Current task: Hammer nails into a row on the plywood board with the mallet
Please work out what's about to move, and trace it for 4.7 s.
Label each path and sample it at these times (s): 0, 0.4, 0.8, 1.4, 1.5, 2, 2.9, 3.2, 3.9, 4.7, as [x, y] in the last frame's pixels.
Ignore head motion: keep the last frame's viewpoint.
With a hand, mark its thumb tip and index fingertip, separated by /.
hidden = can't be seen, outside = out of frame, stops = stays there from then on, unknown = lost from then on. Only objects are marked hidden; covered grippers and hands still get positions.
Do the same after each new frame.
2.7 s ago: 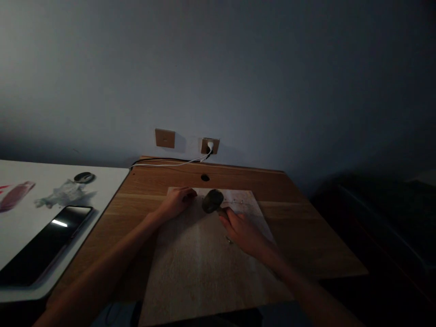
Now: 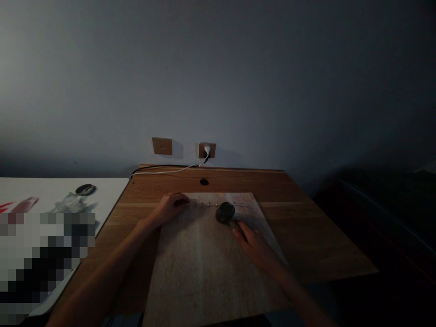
black-headed mallet with pale handle: [229, 219] [221, 213] [192, 202] [245, 249] [241, 251] [303, 223] [303, 223] [303, 223] [303, 223] [251, 258]
plywood board: [212, 247] [212, 247] [212, 247] [212, 247] [212, 247] [212, 247] [281, 225] [286, 224] [253, 241] [226, 255]
left hand: [186, 204]/[188, 204] [185, 206]/[191, 199] [185, 206]/[188, 196] [188, 203]/[188, 194] [187, 200]/[187, 192] [182, 224]/[181, 210] [257, 255]/[261, 241] [264, 254]/[267, 238] [218, 259]/[226, 246] [204, 276]/[212, 265]
right hand: [235, 230]/[232, 226] [227, 227]/[224, 225] [199, 213]/[198, 215] [241, 238]/[239, 242] [239, 238]/[237, 242] [255, 263]/[245, 245] [326, 240]/[316, 234] [344, 242]/[339, 233] [319, 259]/[315, 245] [245, 262]/[243, 263]

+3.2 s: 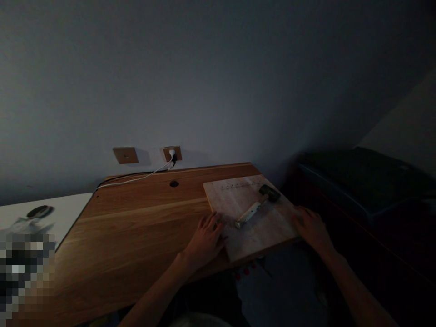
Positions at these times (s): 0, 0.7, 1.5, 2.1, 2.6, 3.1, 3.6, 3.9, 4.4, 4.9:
black-headed mallet with pale handle: [258, 204] [258, 204] [213, 245] [233, 235] [229, 217] stops
plywood board: [249, 210] [217, 230] [190, 247] [188, 247] [187, 234] [186, 219] stops
left hand: [225, 239]/[227, 224] [180, 252]/[188, 239] [168, 271]/[176, 259] [166, 222]/[165, 210] [177, 206]/[176, 197] [173, 185]/[176, 185] [161, 195]/[165, 193] [161, 194]/[166, 194] [164, 192]/[166, 194] [165, 190]/[169, 190]
right hand: [293, 215]/[291, 209] [271, 233]/[270, 222] [206, 250]/[206, 252] [224, 222]/[223, 223] [211, 209]/[210, 211] [208, 177]/[207, 178] [207, 180]/[206, 180] [203, 183]/[204, 184] [205, 181]/[206, 181] [210, 179]/[210, 179]

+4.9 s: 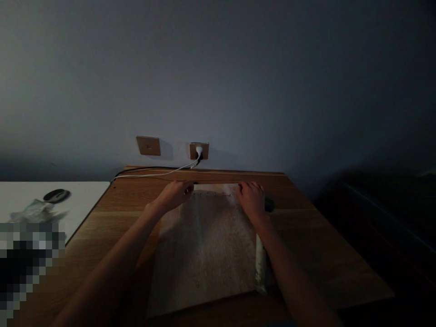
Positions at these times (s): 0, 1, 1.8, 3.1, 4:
left hand: [187, 192]/[192, 193] [191, 194]/[195, 193] [190, 196]/[197, 195] [200, 185]/[199, 192] [201, 183]/[200, 189]
right hand: [241, 187]/[239, 187] [241, 190]/[240, 192] [241, 191]/[240, 193] [230, 179]/[231, 184] [226, 180]/[226, 189]

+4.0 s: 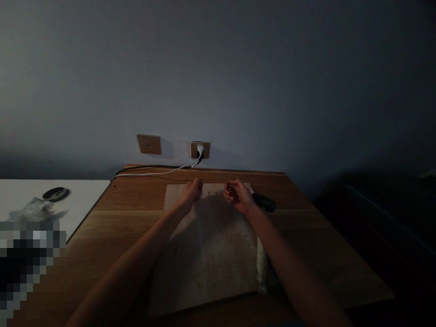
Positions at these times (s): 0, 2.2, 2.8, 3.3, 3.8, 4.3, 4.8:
black-headed mallet with pale handle: [261, 240] [261, 240] [261, 240] [261, 240] [261, 240] [260, 231] [240, 227]
bunch of small metal nails: [215, 193] [216, 202] [220, 207] [222, 212] stops
right hand: [228, 179]/[228, 189] [222, 193]/[215, 197] [232, 184]/[226, 187] [231, 183]/[226, 187] [235, 181]/[230, 184] [257, 226]/[259, 212] [238, 223]/[237, 215]

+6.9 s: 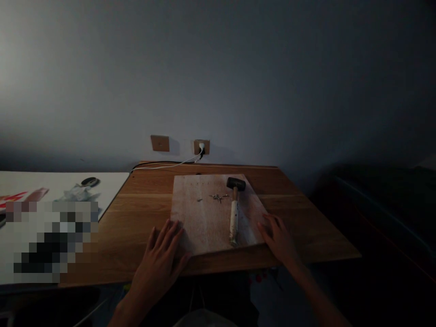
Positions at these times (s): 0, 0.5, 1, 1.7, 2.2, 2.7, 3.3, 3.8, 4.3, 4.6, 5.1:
black-headed mallet with pale handle: [234, 204] [234, 204] [234, 204] [234, 204] [221, 222] [241, 207] [238, 204] [240, 200] stops
plywood board: [216, 209] [166, 217] [159, 217] [195, 225] [202, 225] stops
left hand: [185, 255]/[184, 232] [107, 256]/[117, 244] unknown
right hand: [260, 224]/[261, 217] [214, 243]/[213, 227] [207, 241]/[205, 228] [243, 234]/[242, 233] [217, 219]/[216, 209] [229, 197]/[228, 185] [231, 194]/[233, 180] [234, 191]/[234, 180] [234, 193]/[239, 182] stops

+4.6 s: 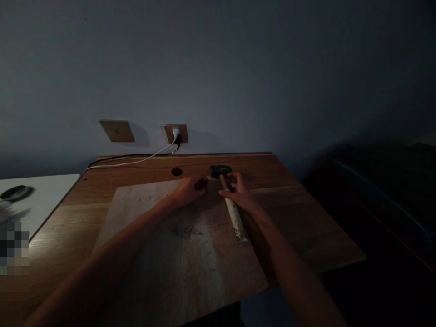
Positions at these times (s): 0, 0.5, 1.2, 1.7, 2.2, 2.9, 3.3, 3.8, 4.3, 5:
right hand: [219, 192]/[227, 177] [219, 192]/[226, 177] [218, 192]/[225, 177] [220, 190]/[228, 174] [224, 191]/[223, 181] [220, 189]/[220, 188] [216, 182]/[219, 183] [222, 184]/[222, 183] [217, 188]/[218, 186] [215, 190]/[216, 188]

